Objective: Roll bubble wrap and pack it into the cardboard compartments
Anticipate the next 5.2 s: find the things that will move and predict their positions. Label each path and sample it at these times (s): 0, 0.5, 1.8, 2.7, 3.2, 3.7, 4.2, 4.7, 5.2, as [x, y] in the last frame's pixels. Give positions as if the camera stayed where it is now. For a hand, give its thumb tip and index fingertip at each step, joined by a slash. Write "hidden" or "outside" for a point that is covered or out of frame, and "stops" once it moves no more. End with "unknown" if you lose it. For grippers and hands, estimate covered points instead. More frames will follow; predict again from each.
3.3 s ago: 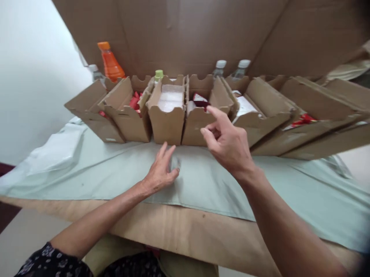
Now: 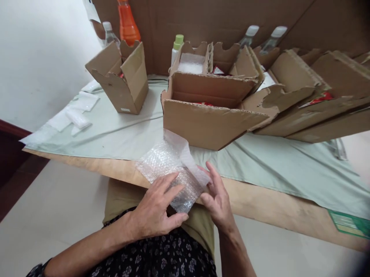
clear bubble wrap sheet: [172, 169] [189, 178] [197, 177] [192, 177] [189, 188] [182, 186] [179, 179] [182, 176] [180, 178]
left hand: [181, 210]/[184, 187] [169, 212]/[180, 194] [166, 164]/[164, 168] [167, 163]/[163, 165] [182, 155]/[190, 152] [165, 241]/[175, 214] [165, 206]/[172, 196] [166, 187]/[169, 177] [165, 202]/[173, 194]
right hand: [201, 193]/[204, 162] [221, 180]/[222, 173] [217, 188]/[220, 194] [214, 184]/[220, 185] [193, 217]/[207, 196] [188, 218]/[185, 209] [185, 225]/[199, 197] [190, 198]/[193, 182] [185, 199]/[181, 192]

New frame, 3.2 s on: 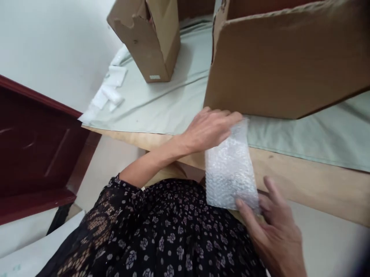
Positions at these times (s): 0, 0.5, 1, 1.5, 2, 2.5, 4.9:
clear bubble wrap sheet: [230, 165] [222, 163] [220, 155] [224, 151] [221, 154] [224, 142] [329, 44]
left hand: [222, 126]/[236, 120] [202, 215]/[215, 192] [202, 183]/[211, 173] [200, 163]/[206, 152] [201, 179]/[212, 171] [202, 146]/[201, 137] [206, 149]/[219, 145]
right hand: [236, 198]/[257, 176] [231, 199]/[225, 188] [228, 206]/[254, 178] [235, 178]/[242, 159] [228, 178]/[222, 170] [224, 159]/[219, 148] [340, 34]/[332, 48]

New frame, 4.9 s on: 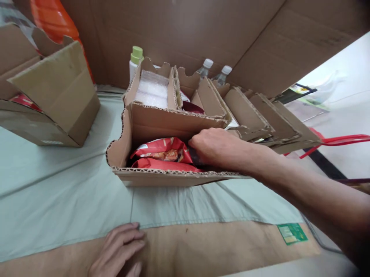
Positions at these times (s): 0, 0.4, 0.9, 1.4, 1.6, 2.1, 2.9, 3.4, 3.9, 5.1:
cardboard box with barcode and red snack bags: [173, 150] [173, 150] [192, 181] [162, 180] [128, 203] [34, 180] [34, 163] [86, 113] [89, 70] [89, 70]
cardboard box with white label and assorted snack packets: [46, 96] [46, 96] [46, 96] [46, 96] [46, 96] [46, 96] [46, 96] [46, 96] [46, 96] [73, 184]
clear bubble wrap sheet: [195, 155] [203, 155] [223, 192] [194, 187] [163, 181] [68, 136] [76, 122] [98, 90] [106, 76] [106, 76]
left hand: [133, 250]/[146, 243] [107, 237]/[101, 202] [143, 244]/[127, 204] [110, 265]/[84, 220] outside/[52, 252] outside [98, 258]/[58, 234] [102, 192]/[106, 167] [91, 164]/[94, 150] unknown
right hand: [198, 150]/[197, 153] [274, 165]/[257, 163] [218, 224]/[218, 214] [189, 228]/[193, 192] [163, 230]/[172, 176] [88, 151]/[117, 112] [97, 186]/[101, 150] [127, 158]/[123, 156] [126, 159]/[123, 157] [149, 197]/[146, 181]

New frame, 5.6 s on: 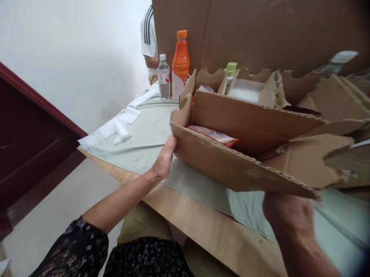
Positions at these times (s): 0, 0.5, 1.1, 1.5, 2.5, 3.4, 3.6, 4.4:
cardboard box with white label and assorted snack packets: [249, 146] [252, 147] [228, 141] stops
clear bubble wrap sheet: [121, 130] [118, 127] [203, 200] [247, 253] [235, 246] [218, 206] [216, 206] [218, 212]
left hand: [173, 136]/[185, 130] [123, 128]/[118, 130] [204, 232]/[203, 228] [217, 237]/[221, 224] [189, 213]/[185, 187] [210, 219]/[219, 205] [190, 215]/[201, 201] [178, 208]/[191, 198]
right hand: [257, 175]/[253, 178] [258, 173]/[253, 179] [264, 228]/[251, 219] [262, 267]/[266, 243] outside [256, 242]/[250, 220] [256, 247]/[251, 225] [278, 273]/[277, 240]

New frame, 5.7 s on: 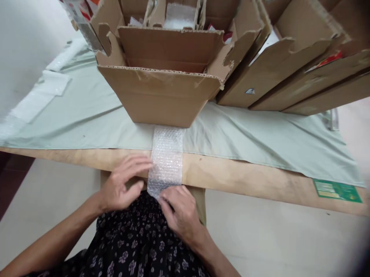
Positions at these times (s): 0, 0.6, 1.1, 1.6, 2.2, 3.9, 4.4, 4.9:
cardboard box with white label and assorted snack packets: [165, 81] [165, 81] [165, 81] [165, 81] [165, 81] [157, 77] [168, 84] [139, 131]
clear bubble wrap sheet: [166, 162] [166, 155] [165, 153] [164, 154] [160, 157] hidden [187, 79] [171, 119]
left hand: [142, 178]/[155, 164] [146, 171]/[150, 159] [151, 172]/[157, 168] [152, 173]/[157, 166] [150, 165]/[148, 149] [134, 102]/[136, 73] [142, 112]/[129, 89] [120, 173]/[99, 145]
right hand: [160, 196]/[157, 201] [166, 189]/[163, 181] [172, 177]/[170, 168] [169, 170]/[166, 165] [166, 162]/[162, 155] unknown

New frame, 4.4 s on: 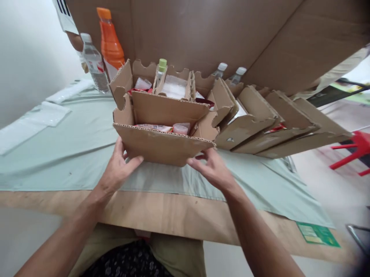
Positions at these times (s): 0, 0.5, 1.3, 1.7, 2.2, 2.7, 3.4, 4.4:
cardboard box with white label and assorted snack packets: [166, 131] [137, 175] [76, 127] [90, 115] [84, 109] [101, 94] [98, 95] [88, 93]
clear bubble wrap sheet: [182, 129] [165, 162] [113, 133] [104, 115] [104, 115] hidden hidden hidden
cardboard box with dark maroon packet: [211, 92] [211, 92] [211, 92] [211, 92] [211, 92] [211, 92] [211, 92] [210, 105]
left hand: [141, 155]/[130, 132] [108, 229]/[89, 192] outside/[42, 110] unknown

